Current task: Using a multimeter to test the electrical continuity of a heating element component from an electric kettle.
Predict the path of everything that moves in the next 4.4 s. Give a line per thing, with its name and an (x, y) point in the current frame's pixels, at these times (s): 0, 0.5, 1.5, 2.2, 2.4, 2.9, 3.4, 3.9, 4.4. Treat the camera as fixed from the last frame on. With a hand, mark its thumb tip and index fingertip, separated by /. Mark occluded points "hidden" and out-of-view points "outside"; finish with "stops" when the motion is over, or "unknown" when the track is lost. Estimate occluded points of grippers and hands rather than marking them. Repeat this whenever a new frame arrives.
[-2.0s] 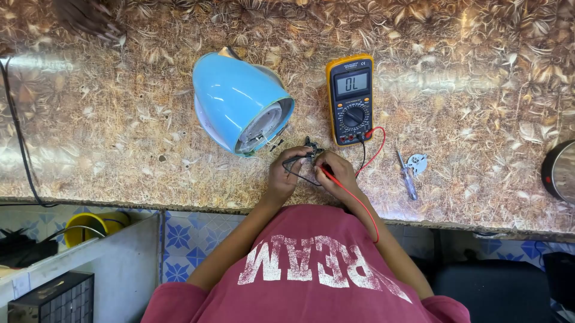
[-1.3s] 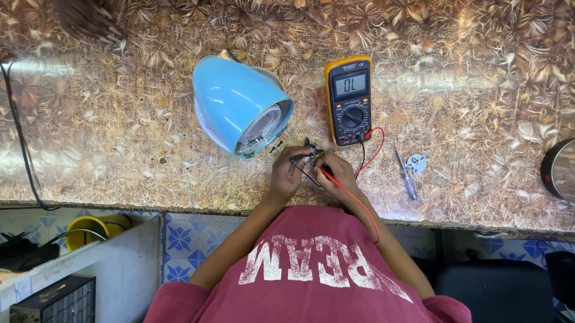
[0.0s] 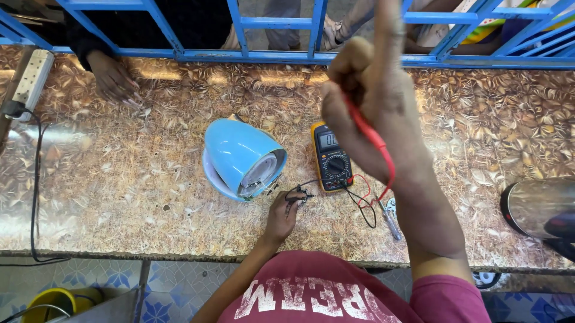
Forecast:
red multimeter probe with lead: (363, 126) (381, 54) (318, 180) (325, 210) (325, 209) (328, 207) (327, 204) (327, 219) (322, 214)
right hand: (336, 86)/outside (333, 23)/(337, 36) (303, 180)/(292, 170) (309, 197)/(306, 199) (310, 195)/(306, 197) (311, 194)/(306, 196) (312, 194)/(311, 190) (314, 211)/(315, 207) (311, 209)/(313, 204)

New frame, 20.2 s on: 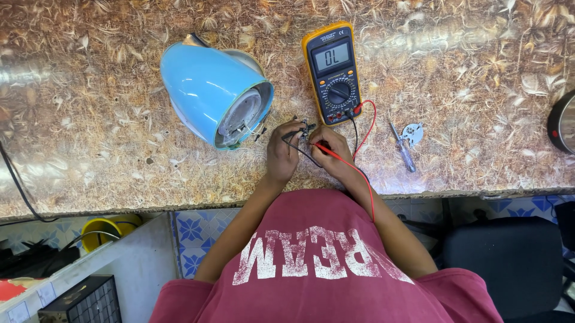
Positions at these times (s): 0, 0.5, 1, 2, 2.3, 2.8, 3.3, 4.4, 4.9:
black round kettle thermostat connector: (305, 130) (305, 130) (305, 130) (302, 129) (304, 129) (307, 131) (310, 135) (314, 143) (312, 144)
red multimeter probe with lead: (327, 150) (327, 150) (327, 150) (335, 172) (348, 169) (352, 170) (354, 176) (356, 180) (357, 182)
black multimeter probe with lead: (290, 135) (291, 135) (290, 135) (304, 161) (346, 155) (351, 159) (348, 161) (350, 164) (352, 166)
left hand: (297, 131)/(299, 127) (300, 132)/(300, 129) (299, 132)/(301, 130) (313, 162)/(311, 153) (308, 143)/(301, 130) (307, 142)/(304, 126) (298, 144)/(303, 127) (294, 143)/(305, 133) (290, 143)/(303, 133)
right hand: (309, 145)/(311, 143) (309, 145)/(311, 144) (309, 145)/(311, 144) (318, 157)/(311, 145) (337, 153)/(335, 146) (337, 151)/(334, 146) (335, 153)/(325, 141) (337, 158)/(326, 141) (338, 158)/(326, 145)

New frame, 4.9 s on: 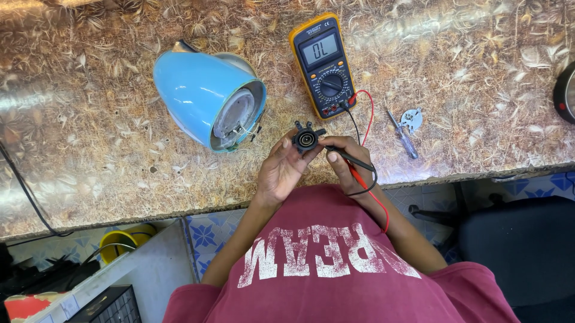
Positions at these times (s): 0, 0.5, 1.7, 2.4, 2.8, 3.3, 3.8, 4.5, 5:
red multimeter probe with lead: (355, 173) (356, 171) (348, 145) (335, 153) (346, 150) (323, 137) stops
black multimeter probe with lead: (349, 157) (349, 155) (343, 128) (314, 146) (279, 157) (278, 150) stops
left hand: (286, 140)/(299, 129) (288, 140)/(299, 128) (297, 135)/(298, 127) (311, 150)/(313, 135) (291, 146)/(295, 141) (290, 141)/(290, 134) stops
right hand: (333, 150)/(320, 139) (333, 149)/(324, 135) (325, 129)/(320, 125) (313, 145)/(314, 136) (334, 141)/(321, 132) (313, 136)/(317, 129) (306, 136)/(306, 134) stops

